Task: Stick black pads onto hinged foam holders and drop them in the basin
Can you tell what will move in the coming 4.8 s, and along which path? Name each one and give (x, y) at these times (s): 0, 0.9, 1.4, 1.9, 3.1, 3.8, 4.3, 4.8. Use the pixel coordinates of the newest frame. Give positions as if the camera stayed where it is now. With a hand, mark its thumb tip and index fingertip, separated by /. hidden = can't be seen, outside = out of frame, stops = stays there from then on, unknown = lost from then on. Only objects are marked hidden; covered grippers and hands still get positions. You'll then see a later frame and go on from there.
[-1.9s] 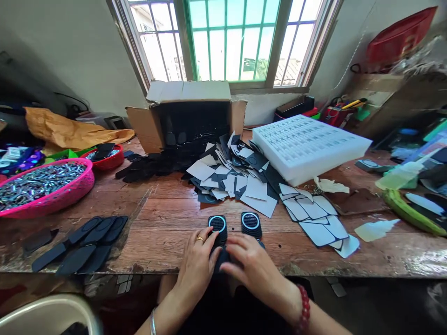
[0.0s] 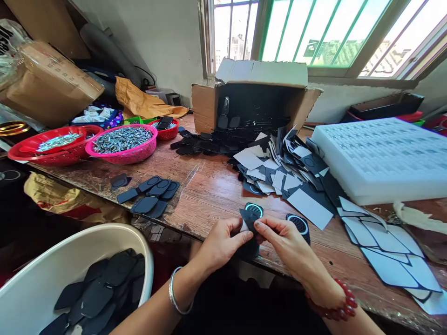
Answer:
black hinged holder with white ring: (251, 228) (251, 228) (251, 228) (251, 228) (261, 225) (251, 241) (237, 226) (259, 259)
black pad with embossed circle: (249, 220) (234, 230) (225, 237) hidden (227, 235) (208, 243) (199, 236) (220, 249)
black pad with embossed circle: hidden (248, 239) (258, 243) (265, 251) (305, 221) (263, 237) (294, 216) (269, 242)
white backing sheet with black edge: (251, 234) (247, 227) (244, 223) hidden (397, 257) stops
right hand: (252, 222)/(253, 236) (253, 249)/(245, 228) (273, 232)/(267, 229) (296, 263)/(291, 266) (318, 224)/(321, 219) (270, 231)/(268, 213) (295, 218)/(296, 227) (277, 236)/(279, 249)

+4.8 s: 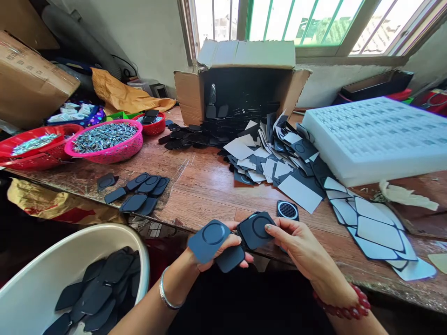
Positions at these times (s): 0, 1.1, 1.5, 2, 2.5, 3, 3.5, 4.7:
left hand: (246, 239)/(251, 232) (248, 244)/(255, 237) (250, 244)/(255, 236) (251, 239)/(253, 234) (251, 239)/(253, 232) (251, 237)/(253, 229) (244, 234)/(251, 229) (249, 242)/(256, 240)
right hand: (264, 223)/(268, 235) (264, 228)/(264, 234) (264, 228)/(266, 238) (262, 227)/(263, 236) (262, 228)/(263, 237) (264, 227)/(267, 239) (271, 234)/(273, 246) (266, 232)/(264, 237)

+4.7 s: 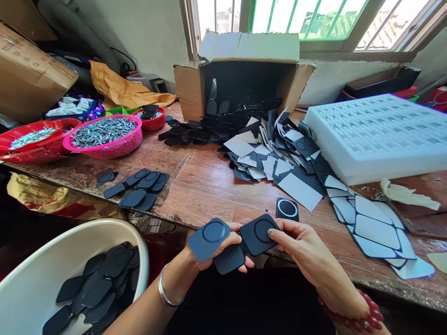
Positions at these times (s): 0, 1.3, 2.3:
black pad with embossed circle: (209, 238) (209, 242) (211, 250)
right hand: (265, 229)/(263, 234) (266, 227)/(268, 240) (266, 228)/(277, 235)

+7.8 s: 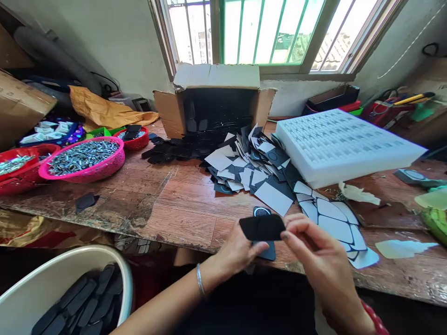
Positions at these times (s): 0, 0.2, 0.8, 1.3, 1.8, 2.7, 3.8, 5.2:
black hinged holder with white ring: (264, 242) (261, 242) (225, 235) (220, 243) (222, 243) (220, 246) (223, 242) (162, 209)
black pad with embossed circle: (262, 227) (265, 217) (249, 227) (239, 233) (240, 234) (240, 236) (239, 234) (167, 199)
left hand: (267, 245)/(267, 235) (265, 253)/(263, 244) (228, 233)/(226, 233) (223, 239)/(230, 237) (224, 240)/(231, 237) (225, 241)/(231, 239) (227, 236)/(232, 235) (158, 202)/(157, 203)
right hand: (283, 232)/(288, 240) (280, 215)/(281, 222) (260, 219)/(260, 223) (248, 225)/(248, 228) (248, 225)/(252, 230) (246, 227)/(254, 234) (249, 228)/(252, 236) (273, 203)/(276, 201)

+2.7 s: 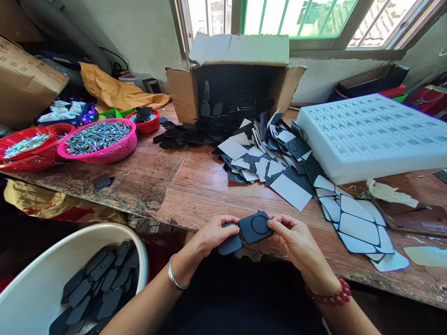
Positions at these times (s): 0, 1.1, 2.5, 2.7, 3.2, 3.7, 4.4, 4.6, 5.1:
black hinged holder with white ring: (241, 236) (242, 233) (176, 194) (168, 192) (162, 189) stops
black pad with embossed circle: (256, 227) (254, 225) (179, 184) (171, 183) stops
white rectangular pad sheet: (291, 191) (291, 191) (292, 189) (290, 188) (268, 195) stops
black hinged holder: hidden hidden hidden hidden hidden (190, 141) (204, 162) (209, 175) (207, 192)
black hinged holder: hidden hidden hidden hidden hidden hidden (213, 168) (199, 172) (199, 172)
left hand: (241, 231)/(246, 229) (244, 226)/(247, 225) (172, 187)/(170, 188) (166, 187)/(162, 184) (230, 208)/(233, 206) (199, 140)/(196, 139) (196, 164)/(197, 165) (201, 178)/(199, 177) (204, 208)/(203, 202)
right hand: (266, 219)/(272, 226) (268, 220)/(270, 228) (291, 196)/(294, 194) (287, 197)/(291, 201) (269, 204)/(266, 208) (266, 207)/(264, 202) (266, 207)/(264, 201) (265, 207)/(262, 201) (225, 192)/(214, 183)

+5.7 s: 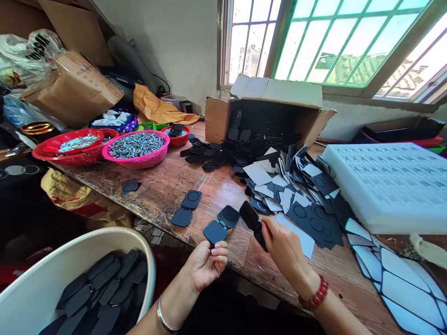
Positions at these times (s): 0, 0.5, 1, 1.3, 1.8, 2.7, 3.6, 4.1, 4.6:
white rectangular pad sheet: (297, 236) (297, 236) (297, 236) (297, 236) (297, 236) (299, 229) (312, 233) stops
black hinged holder: (221, 225) (244, 240) (252, 242) (259, 238) stops
black hinged holder: (254, 225) (252, 234) (266, 243) (265, 254) stops
black hinged holder: hidden hidden hidden hidden (215, 169) (227, 227) (224, 232) stops
black hinged holder: hidden hidden hidden hidden hidden hidden (226, 161) (300, 253) (303, 268)
left hand: (224, 247)/(215, 242) (237, 247)/(240, 241) (244, 263)/(251, 239) (224, 192)/(225, 181) (216, 176)/(215, 172) (226, 252)/(236, 236) (224, 167)/(225, 169) (285, 260)/(279, 259) (276, 262)/(279, 259)
right hand: (263, 223)/(259, 225) (256, 249)/(245, 245) (258, 248)/(253, 248) (274, 255)/(269, 246) (280, 256)/(274, 250) (299, 247)/(293, 232) (313, 274)/(304, 259) (302, 262)/(289, 243) (308, 258)/(309, 240)

